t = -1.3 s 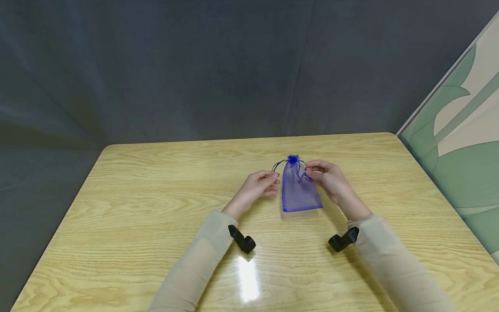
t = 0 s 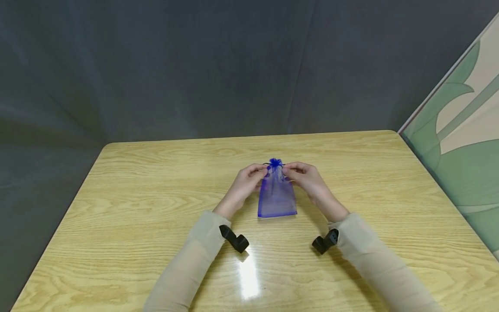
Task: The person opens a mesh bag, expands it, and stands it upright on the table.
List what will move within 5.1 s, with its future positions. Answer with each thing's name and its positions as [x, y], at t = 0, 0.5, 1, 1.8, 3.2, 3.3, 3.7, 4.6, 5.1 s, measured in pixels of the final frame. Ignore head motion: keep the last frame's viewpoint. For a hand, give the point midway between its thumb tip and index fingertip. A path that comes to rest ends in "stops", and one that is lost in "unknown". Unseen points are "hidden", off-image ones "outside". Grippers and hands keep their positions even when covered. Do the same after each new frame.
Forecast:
left hand: [274, 169] [271, 167] [272, 170] [269, 168] [264, 167] [264, 167] [260, 166] stops

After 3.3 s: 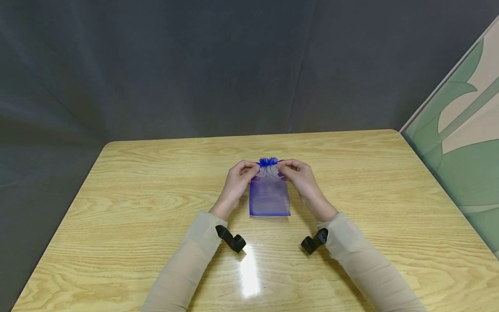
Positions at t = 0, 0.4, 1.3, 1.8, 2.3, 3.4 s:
left hand: [265, 167] [261, 165] [262, 165] [261, 164] [257, 163] [256, 162]

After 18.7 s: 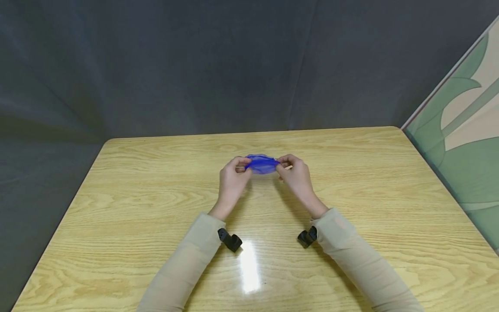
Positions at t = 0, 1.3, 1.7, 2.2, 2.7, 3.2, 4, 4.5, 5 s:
blue mesh drawstring bag: [263, 164] [263, 167] [263, 167] [260, 163] [260, 157] [261, 151] stops

